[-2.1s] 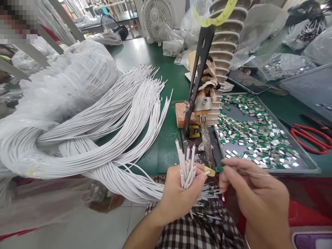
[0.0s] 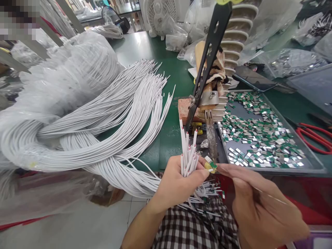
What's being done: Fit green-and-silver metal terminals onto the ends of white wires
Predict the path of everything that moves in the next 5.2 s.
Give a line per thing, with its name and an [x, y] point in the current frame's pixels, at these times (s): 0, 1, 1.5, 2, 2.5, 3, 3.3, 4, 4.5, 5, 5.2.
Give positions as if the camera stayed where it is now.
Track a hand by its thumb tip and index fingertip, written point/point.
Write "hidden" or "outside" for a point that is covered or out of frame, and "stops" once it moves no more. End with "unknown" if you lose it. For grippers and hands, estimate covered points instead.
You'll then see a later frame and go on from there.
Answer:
bundle of white wires: [189, 160] [196, 173] [192, 181] [189, 179] [186, 174] [186, 172] [186, 170] [190, 165] [189, 163] [195, 168] [195, 164]
thin solder wire: [265, 193] [259, 187] [249, 195] [243, 178] [254, 161] [262, 149] [261, 155] [254, 183] [257, 188] [249, 176] [248, 177]
green-and-silver terminal: [211, 163] [218, 172] hidden hidden hidden hidden hidden hidden hidden hidden hidden
green-and-silver terminal: hidden hidden hidden hidden hidden hidden [236, 149] [215, 169] [218, 165] [216, 169] [214, 165]
left hand: [209, 171]/[199, 180] [212, 178]/[209, 190] [218, 190]/[213, 193] [215, 186]/[210, 190] [210, 180]/[210, 183] [207, 175]/[208, 179] [207, 172]/[206, 182] [206, 167]/[207, 179] [207, 165]/[210, 177] [209, 171]/[210, 179] [209, 171]/[208, 183]
right hand: [231, 174]/[223, 169] [225, 175]/[224, 176] [213, 182]/[208, 187] [227, 172]/[221, 182] unknown

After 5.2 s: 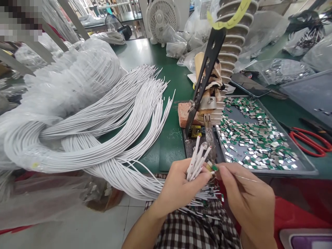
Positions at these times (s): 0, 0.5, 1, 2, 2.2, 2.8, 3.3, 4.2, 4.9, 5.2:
bundle of white wires: [195, 166] [188, 160] [193, 171] [189, 178] [191, 178] [185, 172] [192, 168] [189, 165] [195, 171] [190, 163]
thin solder wire: [245, 178] [253, 190] [250, 185] [249, 196] [246, 185] [265, 153] [248, 181] [253, 188] [245, 179] [256, 184]
green-and-silver terminal: hidden hidden hidden hidden hidden [237, 156] [212, 169] [215, 165] [212, 169] [209, 166]
left hand: [208, 172]/[208, 184] [208, 167]/[202, 177] [210, 177]/[209, 185] [212, 184]/[208, 191] [215, 186]/[209, 192] [207, 176]/[205, 179] [206, 171]/[210, 179] [205, 167]/[209, 174] [209, 174]/[209, 182] [207, 170]/[201, 181]
right hand: [225, 167]/[214, 170] [220, 172]/[217, 167] [221, 173]/[217, 168] [215, 184]/[211, 188] [217, 182]/[215, 195] [239, 147]/[236, 155] [218, 167]/[212, 165] [220, 173]/[215, 167] [222, 169]/[216, 174] [228, 173]/[217, 168]

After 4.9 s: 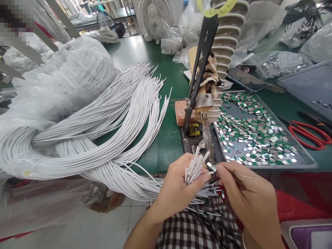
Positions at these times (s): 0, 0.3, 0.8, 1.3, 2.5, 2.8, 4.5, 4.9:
bundle of white wires: [193, 169] [188, 162] [186, 160] [187, 164] [185, 181] [188, 179] [188, 176] [182, 169]
thin solder wire: [245, 176] [256, 182] [254, 187] [258, 185] [241, 192] [249, 190] hidden [267, 151]
left hand: [208, 173]/[209, 180] [206, 169]/[201, 180] [207, 166]/[203, 179] [206, 171]/[202, 181] [207, 181]/[204, 201] [208, 180]/[206, 196] [211, 185]/[210, 182] [203, 171]/[199, 177]
right hand: [221, 167]/[215, 173] [228, 170]/[216, 166] [221, 172]/[221, 171] [224, 174]/[222, 168] [209, 183]/[204, 185] [213, 183]/[209, 191] unknown

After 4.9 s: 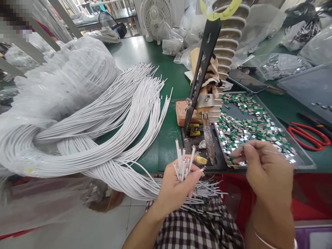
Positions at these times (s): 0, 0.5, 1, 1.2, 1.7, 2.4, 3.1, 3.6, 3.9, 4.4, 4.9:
bundle of white wires: [183, 168] [189, 167] [189, 164] [189, 164] [192, 169] [189, 162] [190, 163] [182, 178] [192, 188] [186, 181] [187, 179]
thin solder wire: [267, 151] [243, 177] [249, 186] [251, 187] [250, 179] [257, 183] [256, 196] [267, 193] [238, 204] [246, 187] [244, 187]
green-and-silver terminal: [232, 159] [211, 167] [214, 166] [214, 163] [214, 168] [209, 162] [210, 163] hidden hidden hidden hidden
left hand: [203, 170]/[199, 176] [204, 168]/[210, 177] [204, 165]/[209, 174] [205, 164]/[210, 174] [206, 169]/[210, 179] [207, 169]/[202, 180] [210, 171]/[204, 179] [201, 181]/[205, 170] [203, 198]/[206, 171] [213, 186]/[208, 193] [210, 181]/[206, 189]
right hand: [244, 146]/[236, 150] [214, 166]/[211, 166] [221, 173]/[216, 169] [220, 172]/[214, 163] [225, 170]/[217, 176] [228, 172]/[220, 164] [224, 175]/[220, 172] [220, 178]/[222, 178] [202, 189]/[197, 196] [214, 183]/[208, 193] [214, 179]/[208, 186]

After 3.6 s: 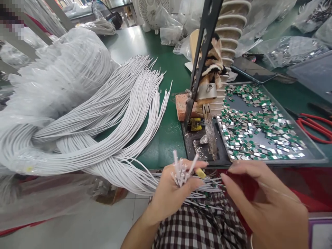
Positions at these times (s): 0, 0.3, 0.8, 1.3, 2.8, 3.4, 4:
bundle of white wires: [182, 174] [192, 185] [186, 177] [187, 175] [190, 163] [187, 157] [197, 165]
thin solder wire: [272, 190] [241, 201] [250, 183] [247, 184] [250, 173] [256, 180] [252, 173]
left hand: [202, 177]/[206, 166] [204, 195]/[207, 167] [214, 183]/[209, 190] [211, 177]/[207, 185] [206, 164]/[208, 173] [208, 161]/[210, 169] [211, 169]/[211, 180]
right hand: [222, 174]/[223, 174] [202, 186]/[197, 193] [215, 180]/[209, 190] [215, 176]/[209, 183] [228, 162]/[215, 157] [223, 164]/[220, 161] [223, 162]/[216, 166]

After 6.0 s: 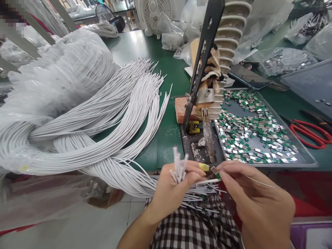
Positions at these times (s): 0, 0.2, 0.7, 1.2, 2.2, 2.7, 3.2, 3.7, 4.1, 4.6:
bundle of white wires: [179, 172] [178, 176] [186, 181] [187, 179] [189, 180] [190, 171] [191, 168] [192, 166] [191, 160] [193, 167]
thin solder wire: [257, 181] [268, 194] [258, 202] [255, 195] [260, 146] [253, 180] [251, 189] [263, 185] [252, 184] [249, 175]
green-and-silver terminal: hidden hidden hidden hidden [233, 147] [213, 166] [211, 167] [215, 168] [214, 162] [213, 165]
left hand: [202, 171]/[205, 180] [200, 181]/[200, 174] [209, 187]/[206, 192] [206, 181]/[203, 193] [207, 183]/[211, 186] [201, 169]/[208, 181] [201, 167]/[206, 180] [201, 166]/[205, 179] [200, 161]/[201, 176] [203, 167]/[205, 180]
right hand: [221, 172]/[223, 170] [218, 178]/[221, 178] [209, 189]/[208, 190] [212, 186]/[208, 191] [236, 142]/[231, 145] [215, 166]/[215, 163] [211, 171]/[212, 170] [232, 171]/[221, 160] [219, 170]/[214, 164] [224, 169]/[216, 173]

